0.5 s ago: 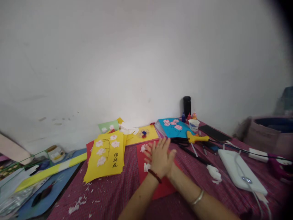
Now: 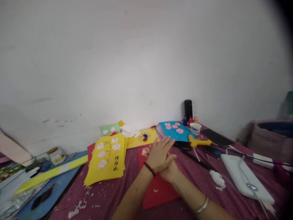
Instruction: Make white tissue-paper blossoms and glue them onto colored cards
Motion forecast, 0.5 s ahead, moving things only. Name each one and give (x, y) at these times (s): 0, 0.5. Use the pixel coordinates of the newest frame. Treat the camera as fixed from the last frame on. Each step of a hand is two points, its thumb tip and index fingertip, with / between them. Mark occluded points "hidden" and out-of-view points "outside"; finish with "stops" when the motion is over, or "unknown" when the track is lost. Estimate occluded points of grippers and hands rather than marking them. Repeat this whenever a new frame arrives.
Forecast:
left hand: (181, 160)/(178, 143) (160, 162)/(165, 153)
right hand: (158, 149)/(157, 139) (165, 144)/(151, 147)

